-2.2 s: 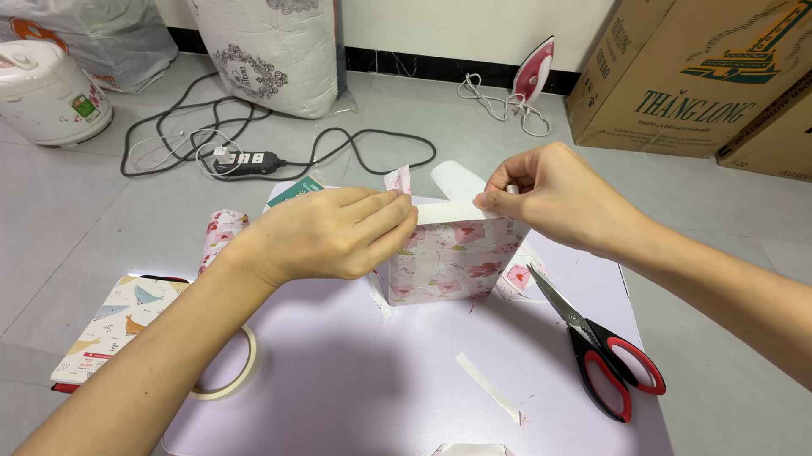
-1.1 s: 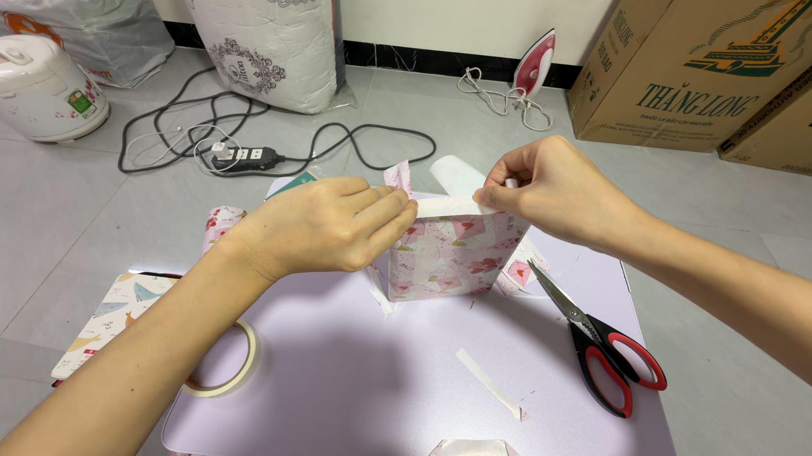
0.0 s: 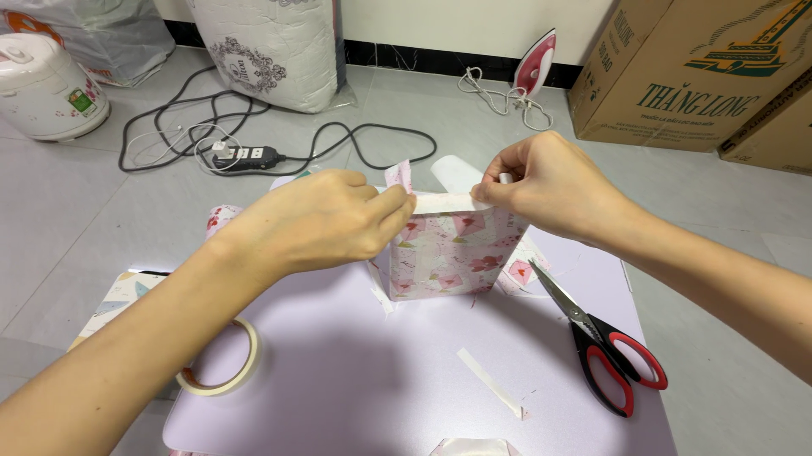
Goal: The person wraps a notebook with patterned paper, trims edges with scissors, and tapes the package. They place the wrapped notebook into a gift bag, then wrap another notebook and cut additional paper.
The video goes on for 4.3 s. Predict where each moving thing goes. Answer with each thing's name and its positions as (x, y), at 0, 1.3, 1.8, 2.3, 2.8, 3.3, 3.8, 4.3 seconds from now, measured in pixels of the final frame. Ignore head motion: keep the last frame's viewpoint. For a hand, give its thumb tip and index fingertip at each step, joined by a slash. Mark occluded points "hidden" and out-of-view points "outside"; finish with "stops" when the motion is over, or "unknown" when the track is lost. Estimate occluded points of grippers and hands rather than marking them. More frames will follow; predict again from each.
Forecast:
notebook wrapped in pink patterned paper: (452, 250) (455, 250) (467, 247) (470, 247) (465, 252) stops
left hand: (363, 217)/(399, 191) (398, 202)/(410, 201) (435, 229)/(465, 186) (438, 229)/(463, 187) (435, 235)/(475, 193) stops
right hand: (482, 195)/(493, 209) (496, 198)/(489, 208) (499, 185)/(486, 196) (512, 197)/(518, 182) (519, 198)/(525, 191) (521, 201)/(531, 165) (517, 207)/(539, 148) (516, 208)/(534, 158)

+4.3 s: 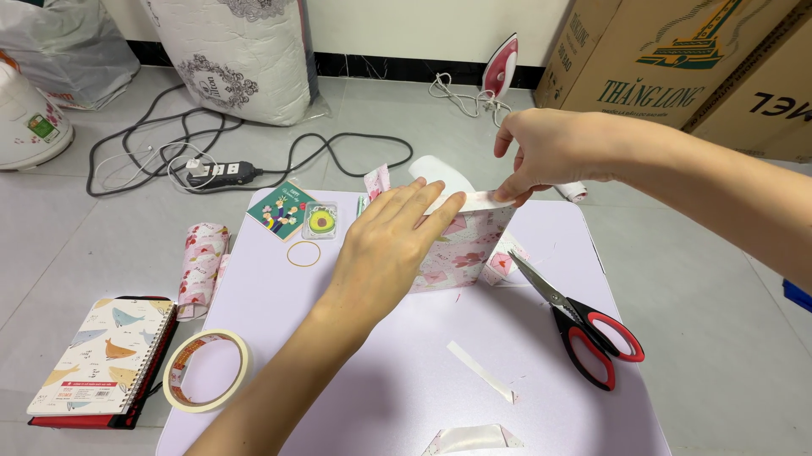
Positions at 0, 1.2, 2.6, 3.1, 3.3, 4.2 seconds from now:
left hand: (421, 230)/(455, 193) (403, 219)/(423, 193) (406, 230)/(400, 202) (413, 210)/(417, 191) (390, 217)/(396, 196) (382, 220)/(384, 185)
right hand: (496, 203)/(511, 157) (496, 210)/(484, 190) (512, 206)/(508, 181) (480, 209)/(467, 190) (494, 209)/(482, 192) (528, 195)/(509, 184)

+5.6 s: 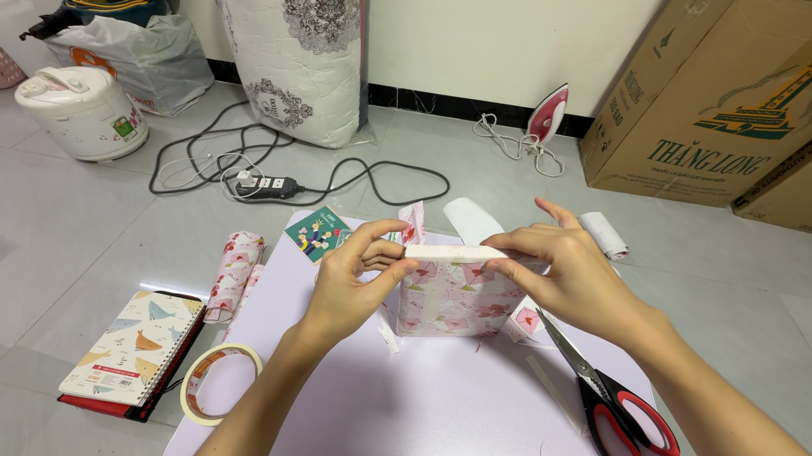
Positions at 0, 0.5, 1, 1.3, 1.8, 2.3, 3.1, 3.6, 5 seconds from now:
notebook wrapped in pink patterned paper: (462, 294) (464, 294) (460, 291) (458, 295) (461, 292) (469, 286) (468, 297) (470, 301) (496, 299)
left hand: (412, 265)/(405, 227) (412, 265)/(409, 228) (411, 256)/(406, 224) (439, 251)/(438, 236) (438, 260)/(438, 247) (430, 254)/(434, 244) (429, 256)/(432, 237) (421, 260)/(429, 240) (379, 301)/(377, 259)
right hand: (494, 269)/(487, 252) (485, 271)/(472, 249) (473, 277)/(464, 234) (449, 252)/(449, 245) (483, 263)/(482, 246) (524, 261)/(512, 252) (498, 264)/(489, 252) (492, 264)/(483, 255) (542, 320)/(516, 296)

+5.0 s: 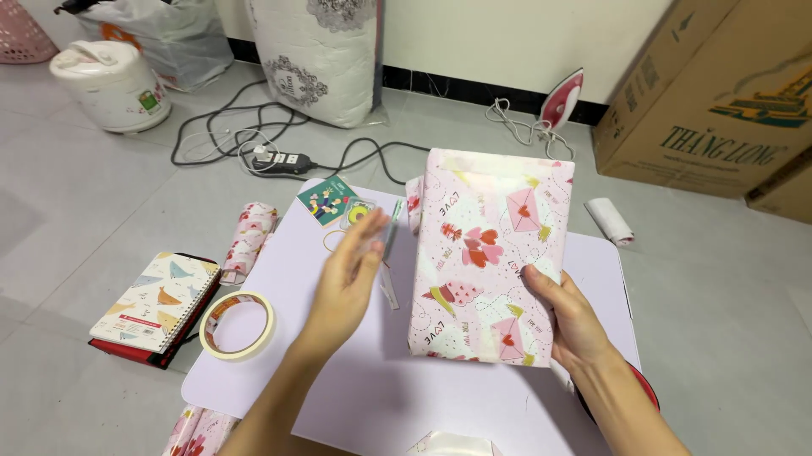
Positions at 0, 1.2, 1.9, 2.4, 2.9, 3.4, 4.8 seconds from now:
notebook wrapped in pink patterned paper: (490, 256) (455, 304) (463, 313) (443, 301) (426, 308) (425, 330) (420, 344)
red and black scissors: (600, 361) (600, 361) (600, 361) (575, 342) (592, 348) (486, 193) (465, 323)
left hand: (380, 247)/(379, 212) (423, 272)/(437, 268) (430, 340)/(436, 308) (419, 296)/(419, 280) (401, 285)/(406, 259) (416, 283)/(438, 269) (381, 253)/(378, 252)
right hand: (531, 272)/(510, 255) (500, 267)/(491, 248) (483, 284)/(458, 291) (583, 370)/(592, 345) (619, 362)/(616, 342) (472, 240)/(462, 242) (496, 382)/(467, 340)

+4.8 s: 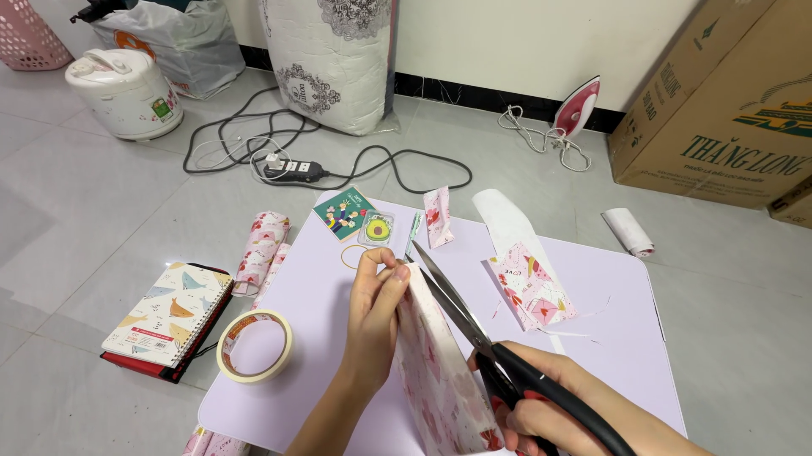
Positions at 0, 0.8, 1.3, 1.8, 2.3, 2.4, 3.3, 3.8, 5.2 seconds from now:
notebook wrapped in pink patterned paper: (439, 370) (446, 375) (446, 374) (447, 375) (447, 376) (447, 375) (470, 378) (468, 350) (465, 337)
red and black scissors: (487, 348) (482, 346) (477, 346) (471, 344) (472, 345) (472, 345) (526, 355) stops
left hand: (400, 271)/(396, 269) (412, 273)/(401, 274) (413, 274)/(398, 274) (405, 278)/(386, 282) (405, 277)/(386, 282) (403, 277)/(386, 282) (415, 289)/(411, 288) (436, 280)/(418, 276) (439, 287)/(419, 281)
right hand: (520, 416)/(488, 366) (498, 408)/(480, 400) (502, 417)/(472, 402) (505, 421)/(479, 403) (494, 418)/(474, 401) (494, 415)/(476, 404) (567, 442)/(549, 421) (554, 424)/(530, 384) (546, 413)/(539, 352)

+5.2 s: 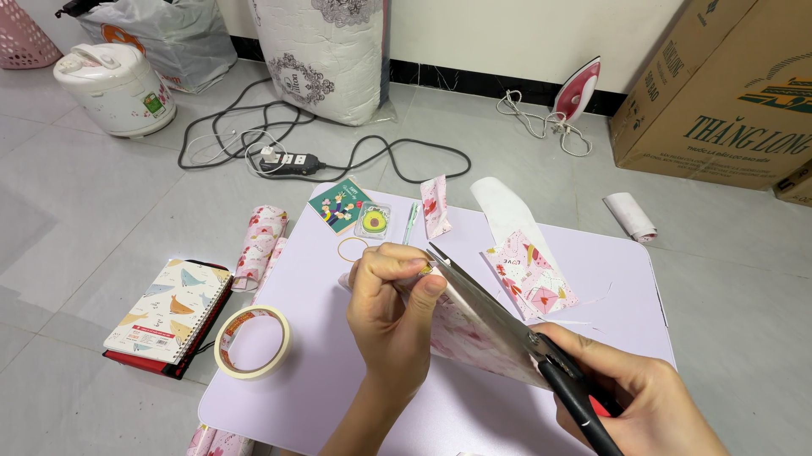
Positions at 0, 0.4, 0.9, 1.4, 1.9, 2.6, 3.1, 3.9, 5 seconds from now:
notebook wrapped in pink patterned paper: (467, 329) (468, 333) (470, 336) (469, 336) (468, 349) (451, 394) (469, 410) (477, 344) (488, 340)
red and black scissors: (534, 347) (532, 348) (535, 354) (554, 339) (609, 319) (598, 365) stops
left hand: (439, 279)/(419, 273) (441, 277)/(420, 273) (443, 281)/(422, 274) (435, 284)/(417, 276) (434, 291)/(413, 279) (428, 266)/(467, 246) (473, 283)/(528, 278) (341, 248)/(376, 225) (403, 324)/(388, 291)
right hand: (551, 403)/(543, 341) (543, 402)/(539, 347) (543, 405)/(538, 350) (559, 401)/(551, 342) (625, 354)/(630, 314) (577, 292)/(560, 259) (510, 326)/(482, 304) (527, 352)/(521, 341) (545, 345)/(554, 312)

